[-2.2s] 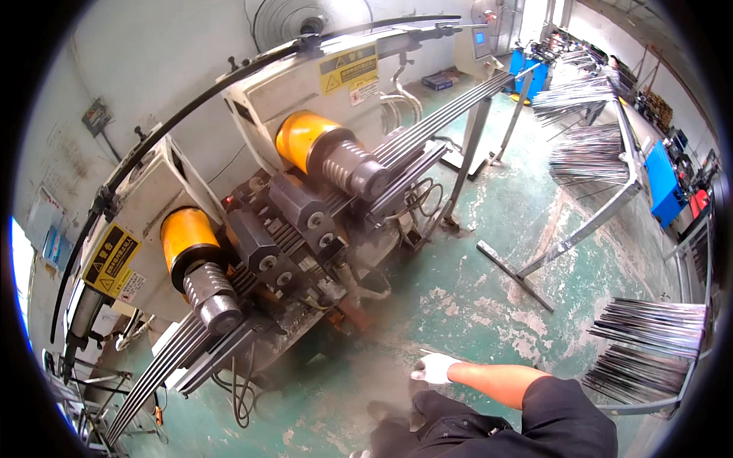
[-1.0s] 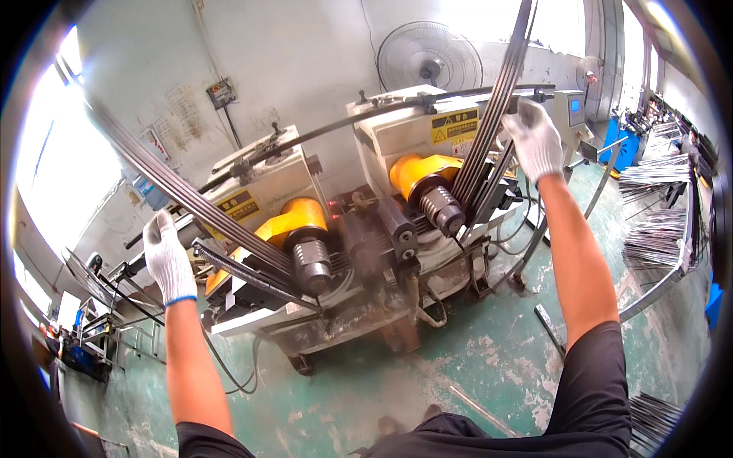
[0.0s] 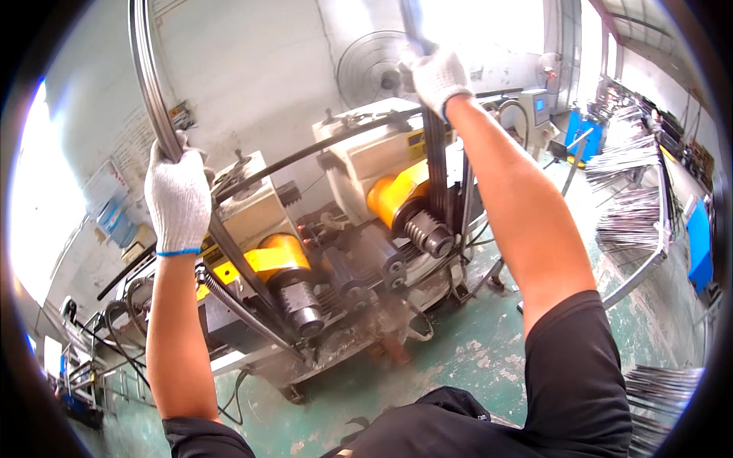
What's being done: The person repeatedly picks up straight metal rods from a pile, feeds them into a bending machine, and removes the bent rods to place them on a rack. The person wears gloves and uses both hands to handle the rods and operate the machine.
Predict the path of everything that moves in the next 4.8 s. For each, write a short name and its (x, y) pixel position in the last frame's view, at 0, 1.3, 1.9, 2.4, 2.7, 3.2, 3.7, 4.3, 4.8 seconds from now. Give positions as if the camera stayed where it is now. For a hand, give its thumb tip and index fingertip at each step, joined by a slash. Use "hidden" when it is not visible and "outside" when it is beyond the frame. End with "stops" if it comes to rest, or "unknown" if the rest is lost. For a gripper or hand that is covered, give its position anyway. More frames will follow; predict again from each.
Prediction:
bundle of metal rods: (372, 286) (367, 298) (376, 299) (395, 303) (419, 327) (573, 457) hidden hidden hidden
left hand: (190, 150)/(186, 137) (195, 201)/(191, 191) (193, 220)/(194, 213) (193, 219)/(190, 212) (188, 239)/(189, 229) (420, 365)/(423, 353) (511, 450)/(514, 447) (587, 457)/(587, 453) (599, 438)/(600, 438)
right hand: (398, 50)/(403, 58) (424, 77)/(426, 82) (413, 85)/(419, 92) (415, 95)/(423, 98) (455, 99)/(463, 102) (648, 361)/(660, 350) unknown

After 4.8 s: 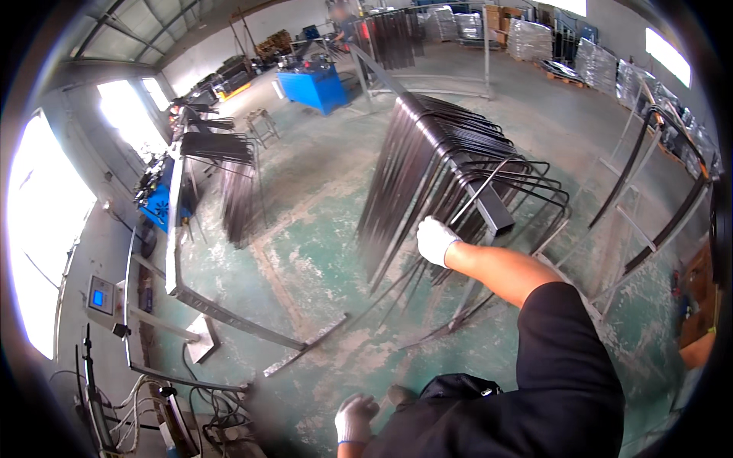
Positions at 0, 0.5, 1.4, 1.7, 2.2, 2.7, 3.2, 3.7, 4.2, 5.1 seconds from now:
bundle of metal rods: (513, 168) (473, 167) (473, 167) (473, 167) (473, 167) hidden hidden hidden hidden hidden
single U-shaped metal rod: hidden (545, 236) (349, 346) (312, 367) (277, 307) (250, 217) (238, 175) (237, 136) (200, 158) (172, 201)
left hand: (367, 406)/(370, 399) (381, 353)/(372, 336) (302, 408)/(300, 402) (246, 404)/(241, 399) (230, 360)/(225, 351) (232, 279)/(238, 284) (210, 221)/(214, 226) (208, 178)/(209, 175) (168, 179)/(168, 180) (163, 227)/(163, 225)
right hand: (428, 246)/(433, 243) (431, 337)/(435, 334) (397, 290)/(405, 282) (369, 326)/(384, 333) (338, 224)/(342, 244) (275, 144)/(291, 155) (269, 115)/(277, 127) (264, 84)/(264, 86) (225, 125)/(221, 118) (169, 183)/(167, 183)

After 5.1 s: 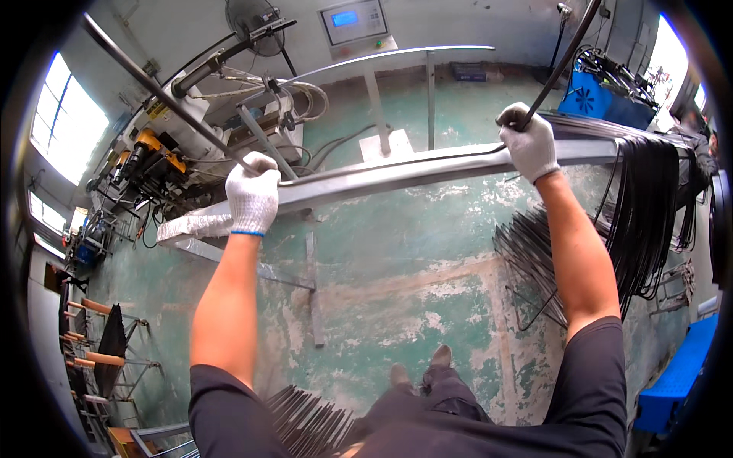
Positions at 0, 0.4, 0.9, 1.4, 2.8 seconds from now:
single U-shaped metal rod: (392, 165) (393, 159) (395, 152) (397, 150) (382, 150)
right hand: (506, 130)/(504, 123) (505, 122)/(496, 117) (499, 135)/(497, 126) (490, 146)/(489, 135) (488, 143)/(486, 128)

